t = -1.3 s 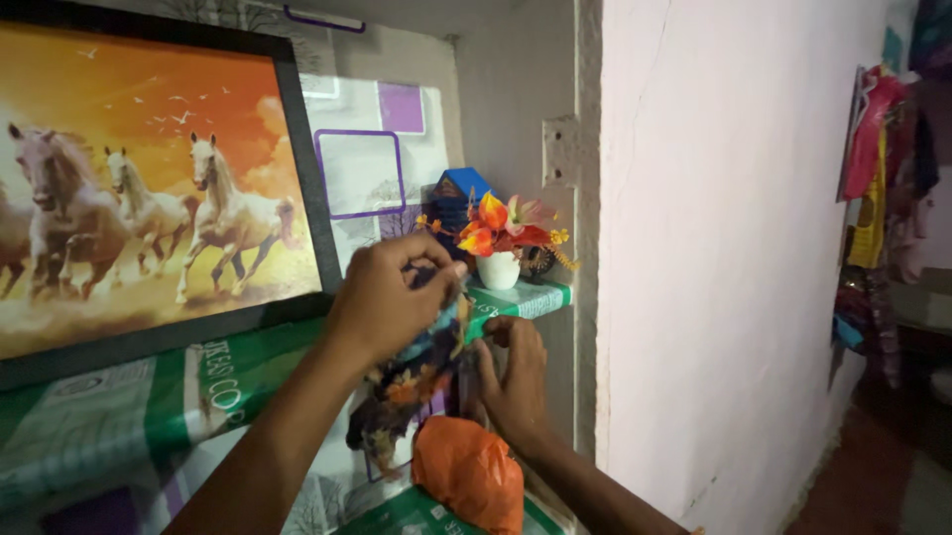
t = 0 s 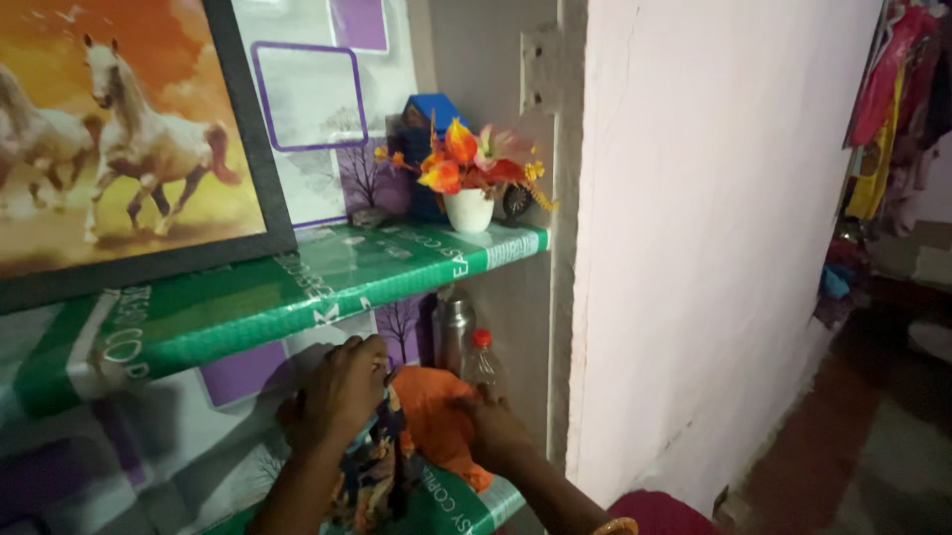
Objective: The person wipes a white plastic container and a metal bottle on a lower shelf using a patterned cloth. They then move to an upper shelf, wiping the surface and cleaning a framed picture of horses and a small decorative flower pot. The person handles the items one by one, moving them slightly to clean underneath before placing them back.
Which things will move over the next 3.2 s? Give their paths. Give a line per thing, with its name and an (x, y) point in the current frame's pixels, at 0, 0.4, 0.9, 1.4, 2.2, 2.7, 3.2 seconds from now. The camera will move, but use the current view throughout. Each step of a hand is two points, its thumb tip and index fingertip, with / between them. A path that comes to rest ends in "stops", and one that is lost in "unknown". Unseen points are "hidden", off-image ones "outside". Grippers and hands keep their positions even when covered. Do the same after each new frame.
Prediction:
patterned cloth: (372, 461) (381, 494) (385, 500) (389, 493) (394, 458) (407, 423) (414, 421)
left hand: (380, 363)/(380, 355) (389, 407)/(388, 385) (411, 442)/(401, 399) (415, 437)/(396, 379) (416, 372)/(402, 329) (451, 332)/(432, 296) (452, 317)/(423, 293)
right hand: (478, 439)/(449, 400) (472, 437)/(460, 400) (464, 447)/(468, 402) (457, 442)/(469, 401) (466, 372)/(496, 337) (465, 358)/(475, 339) (454, 372)/(473, 347)

